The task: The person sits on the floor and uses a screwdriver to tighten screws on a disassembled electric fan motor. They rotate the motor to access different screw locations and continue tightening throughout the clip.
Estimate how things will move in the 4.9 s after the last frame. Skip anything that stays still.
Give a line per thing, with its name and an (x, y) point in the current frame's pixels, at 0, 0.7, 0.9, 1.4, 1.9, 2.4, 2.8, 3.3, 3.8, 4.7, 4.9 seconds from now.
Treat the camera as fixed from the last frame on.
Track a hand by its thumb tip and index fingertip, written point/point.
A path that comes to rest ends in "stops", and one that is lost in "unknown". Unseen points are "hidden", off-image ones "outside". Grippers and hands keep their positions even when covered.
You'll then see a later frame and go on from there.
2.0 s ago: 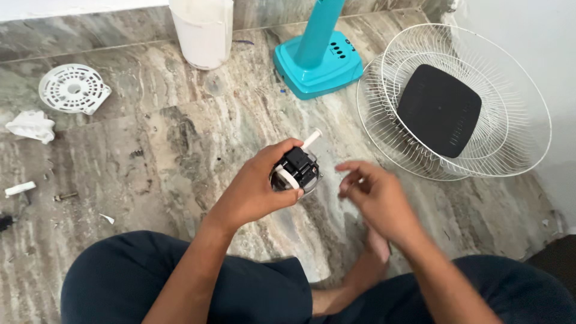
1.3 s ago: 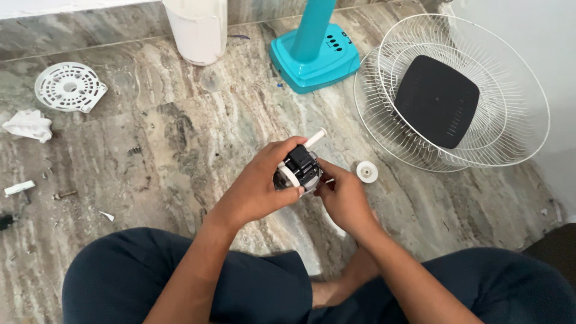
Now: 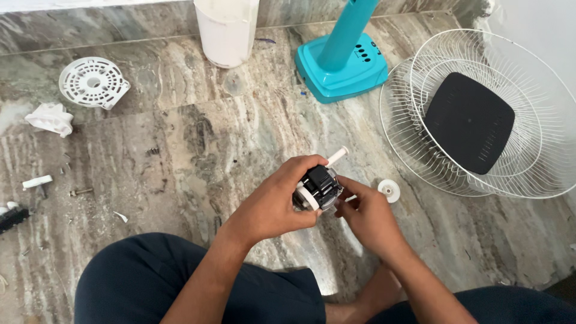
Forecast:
small metal screw: (349, 198) (338, 197) (334, 196) (341, 191) (348, 185) (337, 190) hidden hidden hidden (332, 188) (357, 184)
right hand: (338, 204)/(332, 178) (339, 202)/(357, 184) (336, 201)/(356, 181) (337, 204)/(355, 157) (349, 188)/(368, 151) (338, 193)/(359, 166) (335, 194)/(353, 186) (336, 196)/(343, 189) (335, 193)/(351, 199) (338, 195)/(336, 186) (357, 185)/(352, 177)

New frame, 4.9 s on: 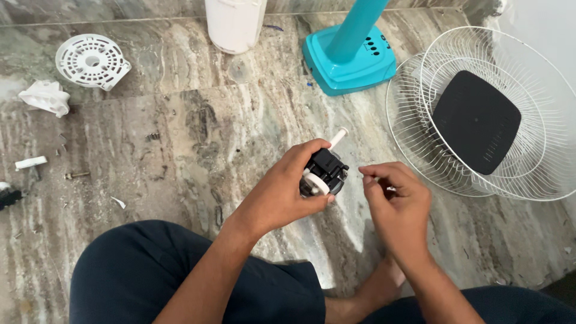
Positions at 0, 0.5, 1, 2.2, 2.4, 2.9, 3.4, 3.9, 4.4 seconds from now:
yellow screwdriver: hidden hidden hidden hidden hidden (381, 211) (387, 200) (403, 167) (392, 177)
small metal screw: (365, 176) (343, 179) (351, 178) (335, 176) hidden hidden hidden hidden hidden
right hand: (366, 177)/(361, 169) (349, 185)/(349, 178) (357, 182)/(353, 174) (347, 195)/(336, 177) (347, 200)/(339, 176) (396, 178)/(400, 154) (409, 165)/(394, 158) (437, 151)/(418, 148) (419, 170)/(427, 163)

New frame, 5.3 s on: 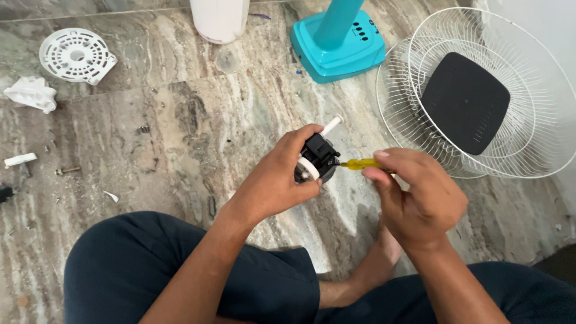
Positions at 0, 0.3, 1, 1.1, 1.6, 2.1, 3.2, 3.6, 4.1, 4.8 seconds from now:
yellow screwdriver: (362, 164) (363, 163) (357, 157) (357, 158) (359, 152) (359, 155) (356, 153) (357, 146) (354, 151) (358, 145)
right hand: (361, 165)/(383, 156) (365, 166)/(387, 155) (358, 155)/(370, 134) (351, 158)/(368, 140) (374, 158)/(376, 136) (374, 158)/(376, 139) (367, 154)/(372, 139) (373, 154)/(372, 132) (369, 152)/(374, 141) (370, 154)/(377, 140)

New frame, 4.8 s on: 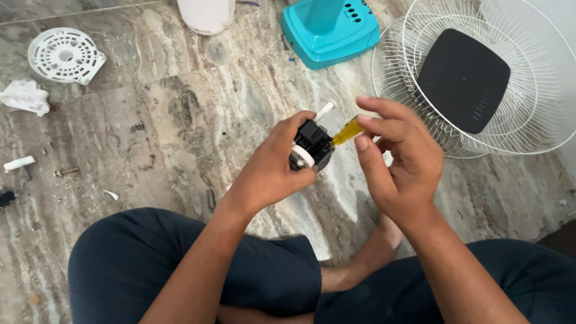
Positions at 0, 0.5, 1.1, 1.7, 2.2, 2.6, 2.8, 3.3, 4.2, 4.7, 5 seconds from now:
yellow screwdriver: (347, 132) (350, 140) (314, 146) (389, 113) (371, 126) (359, 134) (356, 132) (349, 134) (339, 138) (343, 149) (343, 143)
left hand: (311, 172)/(309, 112) (311, 171)/(310, 111) (310, 173)/(312, 115) (311, 173)/(310, 113) (311, 175)/(311, 116) (312, 174)/(311, 116) (312, 175)/(312, 116) (311, 174)/(310, 114) (309, 175)/(312, 118) (310, 181)/(312, 124) (309, 182)/(311, 123)
right hand: (360, 141)/(365, 126) (350, 146)/(380, 136) (323, 156)/(323, 141) (364, 134)/(435, 65) (349, 146)/(402, 81) (347, 145)/(381, 108) (342, 142)/(375, 110) (351, 138)/(367, 109) (352, 139)/(351, 121) (353, 144)/(363, 131) (354, 144)/(353, 125)

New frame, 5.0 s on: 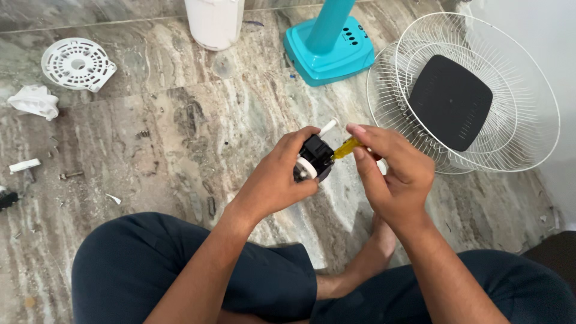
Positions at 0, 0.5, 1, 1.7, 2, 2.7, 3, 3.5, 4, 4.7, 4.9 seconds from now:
left hand: (311, 185)/(314, 130) (312, 182)/(314, 127) (311, 186)/(315, 131) (313, 183)/(315, 127) (311, 183)/(314, 128) (313, 181)/(318, 128) (311, 178)/(313, 124) (312, 173)/(308, 120) (328, 177)/(313, 123) (325, 175)/(312, 124) (324, 172)/(310, 121)
right hand: (356, 149)/(355, 131) (354, 147)/(365, 133) (348, 149)/(359, 134) (359, 144)/(356, 127) (354, 145)/(358, 130) (350, 159)/(344, 137) (347, 156)/(349, 132) (354, 145)/(358, 117) (350, 147)/(343, 128) (345, 139)/(344, 121) (337, 147)/(338, 129)

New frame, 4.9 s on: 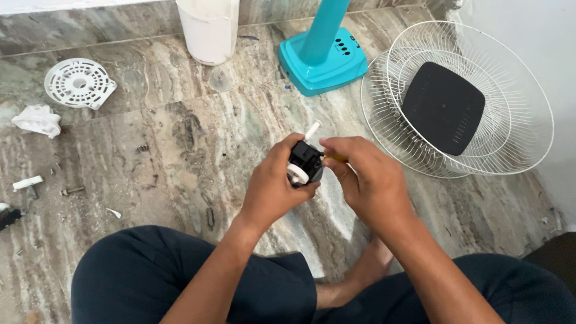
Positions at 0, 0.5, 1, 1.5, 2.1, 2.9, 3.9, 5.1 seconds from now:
fan motor with black gearbox: (305, 164) (304, 168) (309, 167) (309, 167) (290, 163) (287, 166) (264, 191) (264, 191)
yellow screwdriver: (336, 157) (333, 162) (336, 158) (338, 156) (327, 172) (316, 166) (170, 111) (349, 158)
bunch of small dark screws: (142, 148) (142, 148) (142, 148) (142, 148) (142, 148) (142, 148) (141, 114) (304, 157)
left hand: (317, 185)/(301, 136) (316, 190)/(304, 140) (318, 190)/(306, 139) (321, 187)/(306, 138) (298, 164)/(271, 140) (288, 167)/(254, 148) (93, 99)/(92, 89) (223, 158)/(212, 144)
right hand: (326, 161)/(325, 144) (332, 162)/(333, 152) (330, 157)/(331, 148) (327, 151)/(334, 143) (307, 183)/(314, 153) (297, 189)/(304, 156) (161, 121)/(162, 112) (318, 146)/(319, 137)

